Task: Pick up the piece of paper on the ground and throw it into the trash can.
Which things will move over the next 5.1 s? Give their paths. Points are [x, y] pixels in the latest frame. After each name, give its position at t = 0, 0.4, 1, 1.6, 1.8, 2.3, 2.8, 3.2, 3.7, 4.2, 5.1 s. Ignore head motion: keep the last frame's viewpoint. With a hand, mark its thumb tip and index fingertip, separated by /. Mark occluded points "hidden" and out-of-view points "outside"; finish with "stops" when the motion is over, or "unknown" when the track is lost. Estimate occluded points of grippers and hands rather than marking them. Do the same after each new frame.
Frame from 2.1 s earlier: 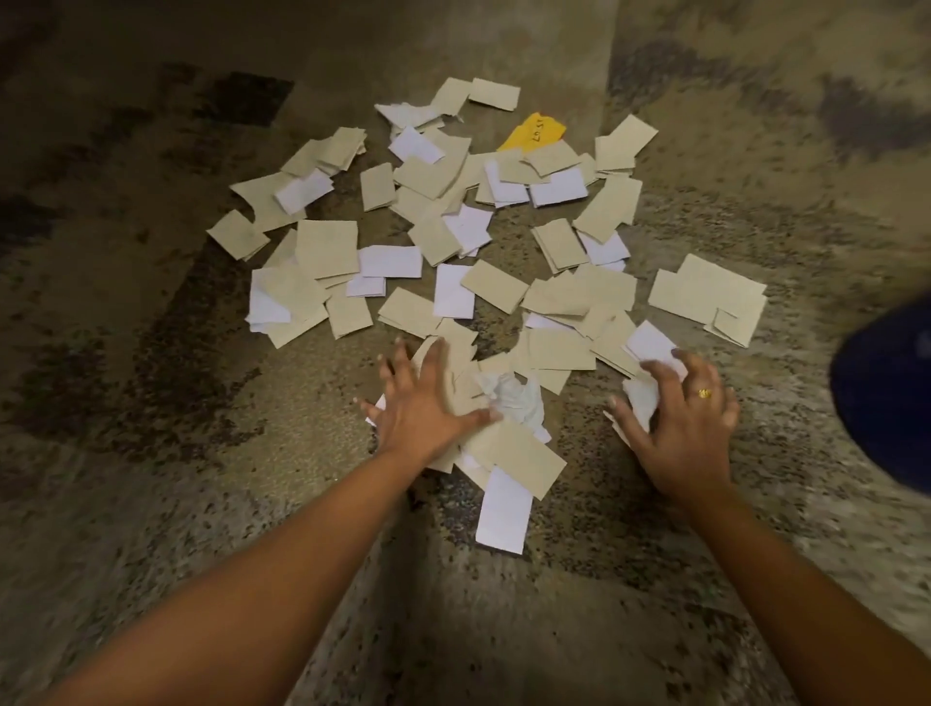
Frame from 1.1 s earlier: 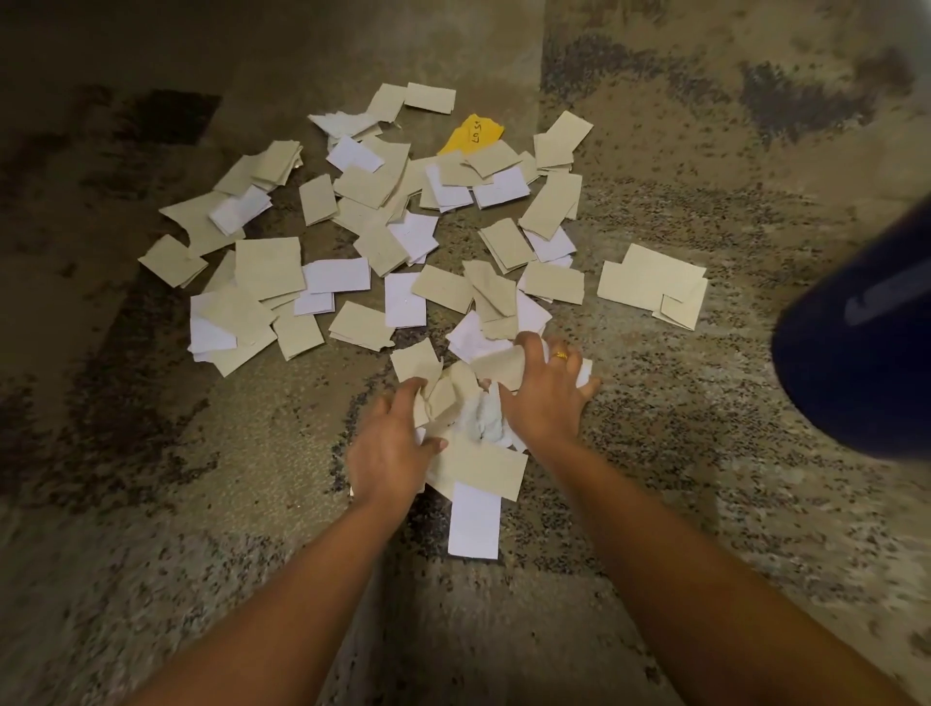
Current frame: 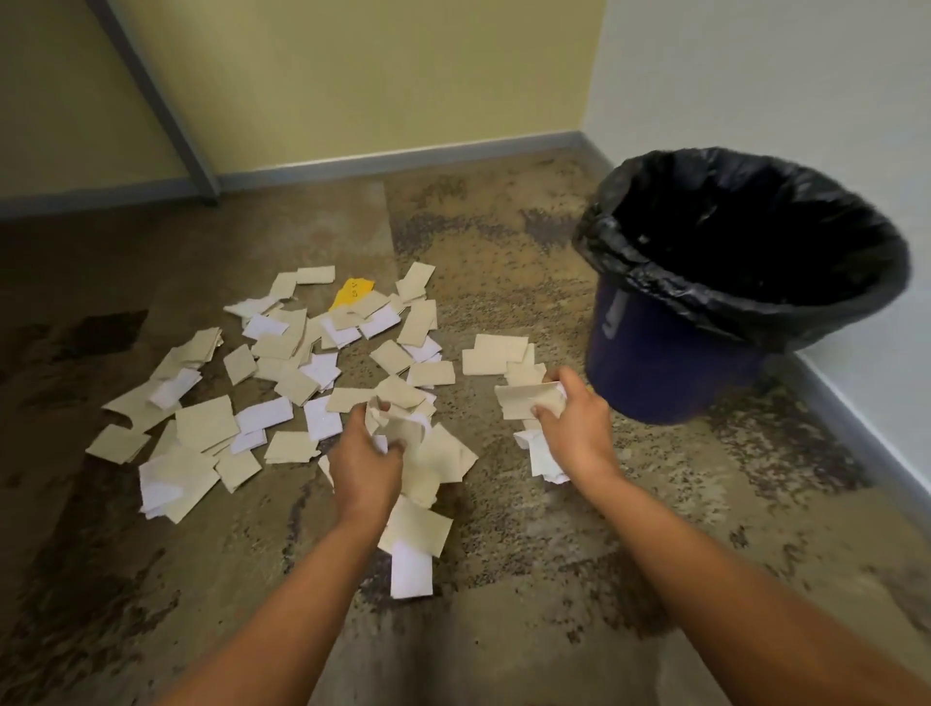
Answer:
bunch of beige paper scraps: [393, 428] [531, 290] [704, 260] hidden hidden hidden hidden hidden hidden hidden hidden
bunch of beige and white paper scraps: [535, 418] [652, 247] [821, 220] hidden hidden hidden hidden hidden hidden hidden hidden
bunch of beige paper scraps: hidden hidden hidden [378, 448] [378, 448] [350, 457] [355, 453] [364, 450] [350, 453] [348, 469] [359, 469]
bunch of beige and torn white paper scraps: [415, 544] [415, 544] [415, 544] [415, 544] [415, 544] [421, 526] [440, 484] [466, 448] [463, 458] [467, 466] [465, 484]
left hand: [397, 438]/[372, 398] [541, 289]/[500, 259] [778, 177]/[673, 195] [654, 252]/[652, 221] [548, 386]/[539, 361] [394, 495]/[380, 469] [398, 468]/[374, 438] [422, 477]/[377, 426] [440, 480]/[417, 409] [426, 452]/[427, 423] [383, 469]/[342, 451]
right hand: [539, 402]/[541, 381] [658, 232]/[677, 203] [780, 194]/[844, 185] [663, 252]/[674, 220] [574, 371]/[577, 337] [438, 545]/[424, 499] [431, 540]/[415, 516] [459, 470]/[475, 455] [438, 487]/[444, 413] [449, 488]/[450, 463] [477, 525]/[446, 474]

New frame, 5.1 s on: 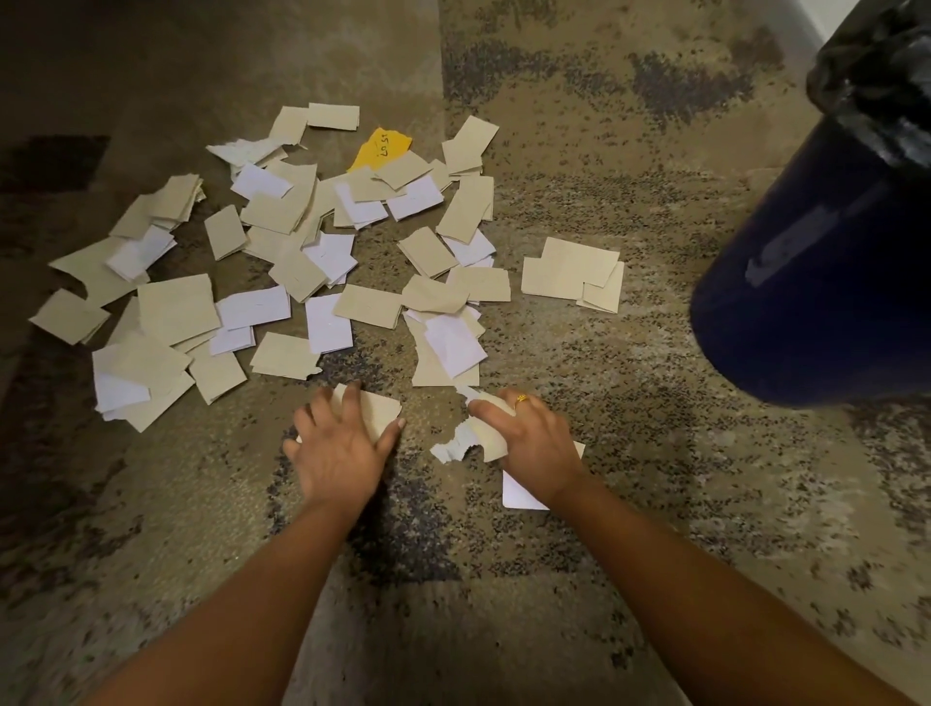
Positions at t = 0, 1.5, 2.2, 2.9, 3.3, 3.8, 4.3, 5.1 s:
bunch of beige paper scraps: [367, 413] [377, 414] [474, 403] hidden outside hidden hidden hidden
bunch of beige and torn white paper scraps: [498, 437] [583, 461] [590, 431] hidden outside hidden hidden hidden
left hand: [398, 412]/[347, 378] [375, 394]/[333, 408] [460, 360]/[452, 376] outside outside outside [769, 171]/[709, 117] [459, 346]/[434, 291]
right hand: [508, 494]/[477, 426] [561, 441]/[561, 383] [565, 414]/[561, 355] outside outside outside outside [546, 258]/[587, 229]

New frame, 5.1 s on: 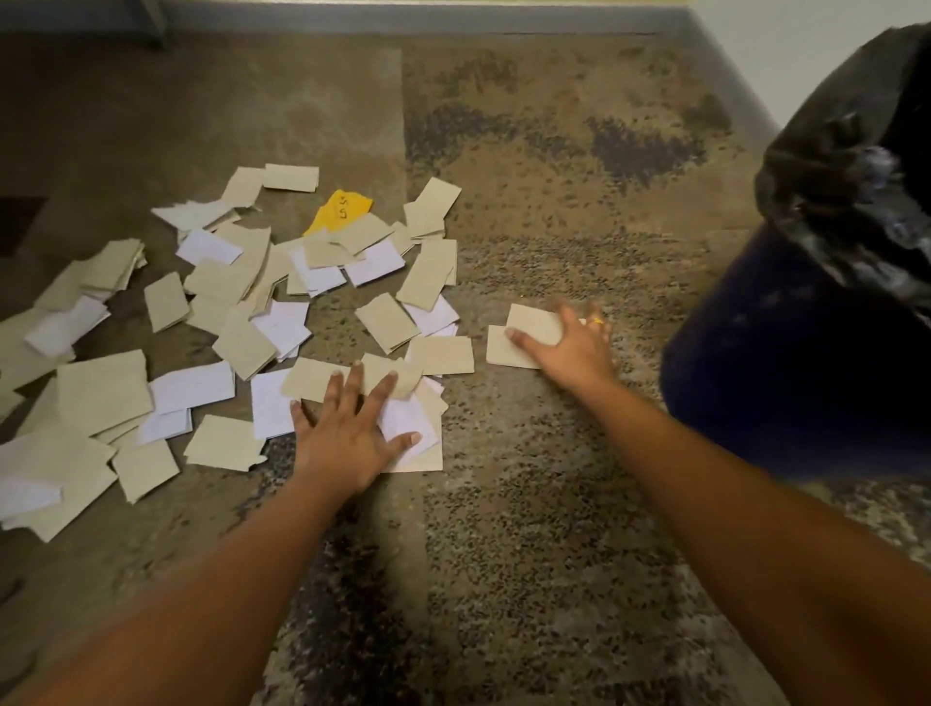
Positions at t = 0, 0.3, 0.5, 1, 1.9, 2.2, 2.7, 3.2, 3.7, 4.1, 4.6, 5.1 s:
bunch of beige and white paper pieces: [404, 419] [396, 422] [393, 423] [388, 448] [396, 454] [403, 454] [402, 476] [412, 483] [421, 492] [416, 493] [448, 501] [628, 359]
bunch of beige paper pieces: [532, 336] [486, 366] [460, 408] [512, 490] [512, 490] [512, 490] [505, 490] [494, 498] [486, 504] [487, 513] [553, 474] [913, 264]
left hand: [417, 425]/[390, 364] [402, 433]/[372, 379] [433, 434]/[394, 351] [422, 453]/[389, 396] [430, 476]/[401, 368] [428, 473]/[409, 368] [435, 518]/[398, 403] [413, 509]/[394, 428] [416, 497]/[401, 410] [397, 492]/[380, 423] [422, 505]/[401, 421] [582, 360]/[532, 254]
right hand: [506, 329]/[548, 296] [434, 369]/[464, 327] [412, 401]/[428, 377] [367, 359]/[367, 308] [507, 358]/[510, 352] [454, 395]/[450, 357] [492, 556]/[469, 426] [486, 526]/[471, 444] [481, 526]/[477, 467] [480, 527]/[484, 474] [579, 482]/[573, 426] outside

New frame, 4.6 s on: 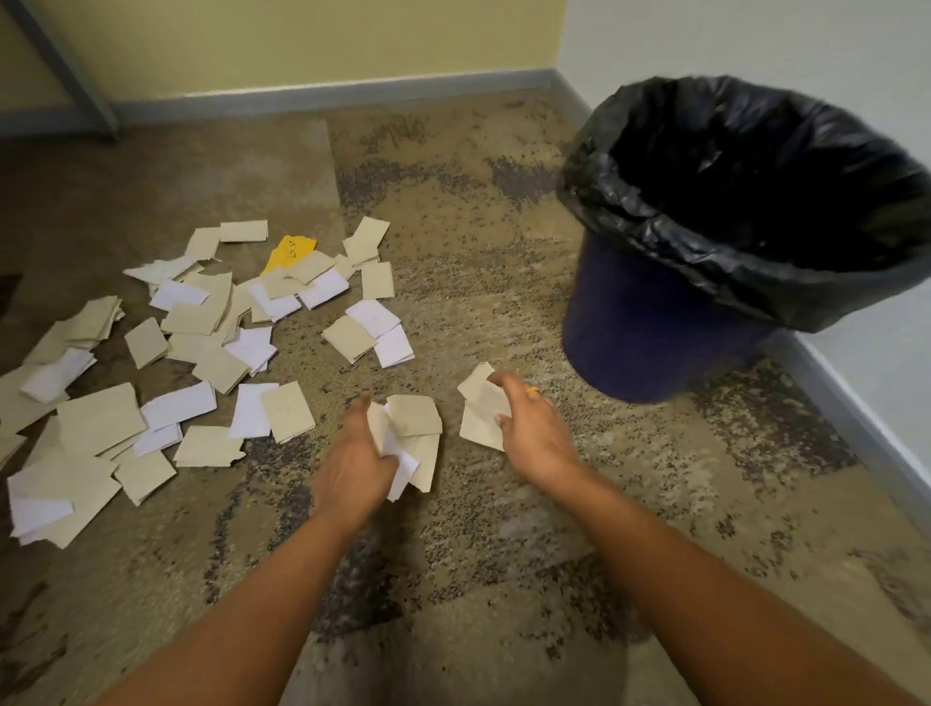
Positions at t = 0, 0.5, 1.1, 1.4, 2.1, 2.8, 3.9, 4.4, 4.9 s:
bunch of beige and white paper pieces: [406, 440] [472, 278] [764, 183] hidden hidden hidden hidden hidden hidden
bunch of beige paper pieces: [484, 408] [590, 195] [873, 158] hidden hidden hidden hidden hidden hidden
stack of white and beige paper scraps: hidden hidden hidden hidden hidden hidden [327, 375] [325, 366] [308, 387]
left hand: [388, 451]/[362, 389] [461, 290]/[421, 230] [799, 152]/[706, 41] [745, 208]/[673, 149] [632, 302]/[591, 226] [344, 393]/[308, 360] [292, 403]/[247, 383] [290, 402]/[249, 385] [217, 406]/[191, 401]
right hand: [502, 407]/[493, 368] [627, 203]/[628, 126] [867, 158]/outside [806, 200]/[846, 128] [643, 336]/[639, 280] [427, 374]/[437, 329] [331, 302]/[349, 275] [301, 351]/[312, 321] [291, 401]/[295, 365]

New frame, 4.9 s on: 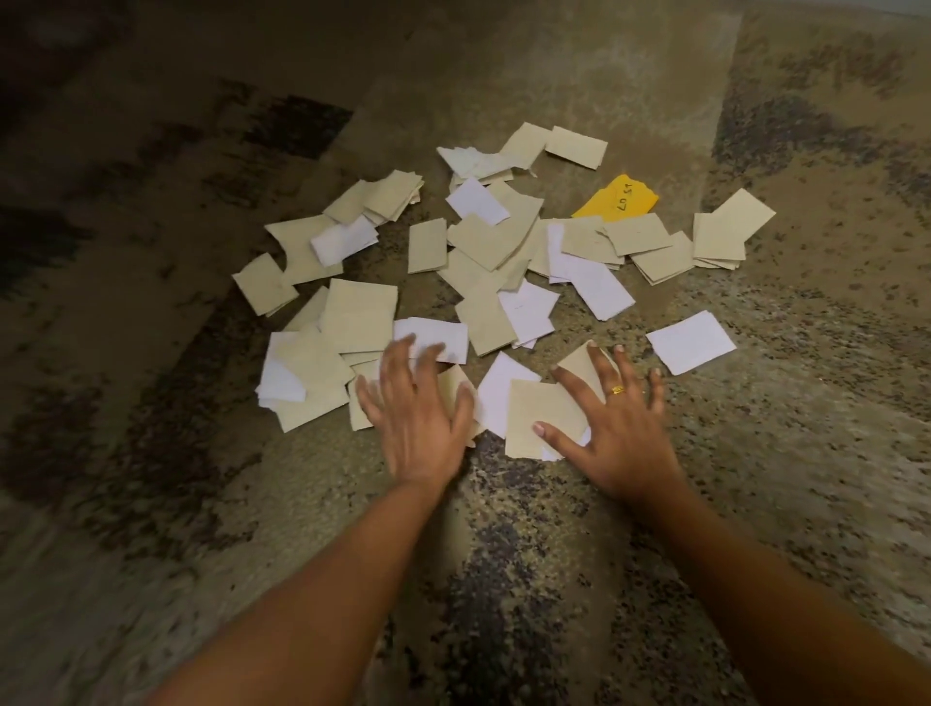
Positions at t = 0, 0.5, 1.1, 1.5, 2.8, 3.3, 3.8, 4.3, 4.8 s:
stack of beige paper scraps: [337, 342] [368, 361] [447, 420] [458, 426] [525, 538] [574, 576] [859, 634] hidden hidden
stack of white and beige paper scraps: [564, 410] [554, 408] [578, 450] [584, 459] [641, 559] [686, 616] outside hidden hidden
left hand: [463, 381]/[438, 351] [402, 355]/[349, 323] [496, 425]/[487, 389] [501, 442]/[483, 385] [515, 555]/[496, 483] [567, 588]/[545, 505] [799, 627]/[777, 486] unknown
right hand: [541, 421]/[556, 363] [538, 417]/[551, 364] [560, 409]/[582, 384] [548, 468]/[540, 421] [624, 575]/[626, 511] [725, 653]/[685, 591] outside unknown

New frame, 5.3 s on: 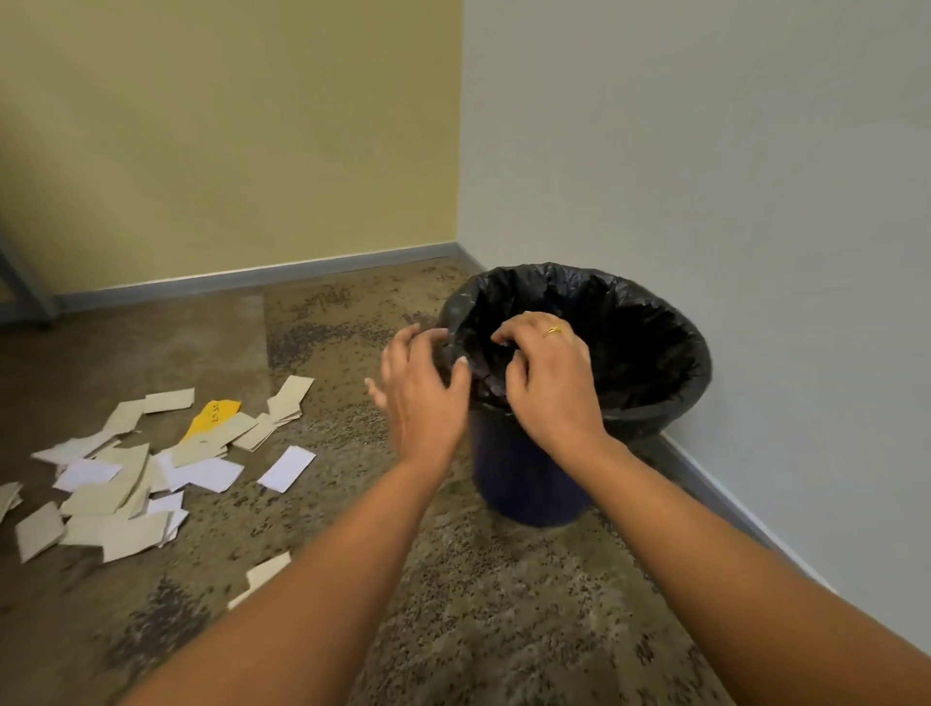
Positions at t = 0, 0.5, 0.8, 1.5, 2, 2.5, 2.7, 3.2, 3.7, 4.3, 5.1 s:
small stack of beige paper pieces: [265, 576] [265, 576] [198, 645] [187, 631] [190, 631] [191, 630] [195, 627] [221, 626] [283, 427] hidden hidden
small stack of white and beige paper pieces: [319, 613] [319, 613] [314, 621] [323, 610] [329, 605] [336, 598] [336, 598] [363, 586] [379, 397] [559, 400] hidden
left hand: [461, 355]/[447, 329] [287, 658]/[220, 608] [299, 702]/[222, 617] [243, 668]/[234, 634] [243, 670]/[229, 623] [247, 663]/[239, 613] [222, 668]/[237, 614] [225, 663]/[242, 607] [284, 438]/[306, 422] [540, 368]/[515, 325] [451, 492]/[419, 435]
right hand: [521, 356]/[495, 335] [344, 612]/[343, 542] [298, 670]/[282, 570] [298, 648]/[286, 581] [287, 676]/[288, 578] [304, 639]/[292, 586] [321, 621]/[294, 587] [374, 595]/[339, 568] [411, 429]/[375, 385] [567, 364]/[584, 342] [455, 511]/[445, 460]

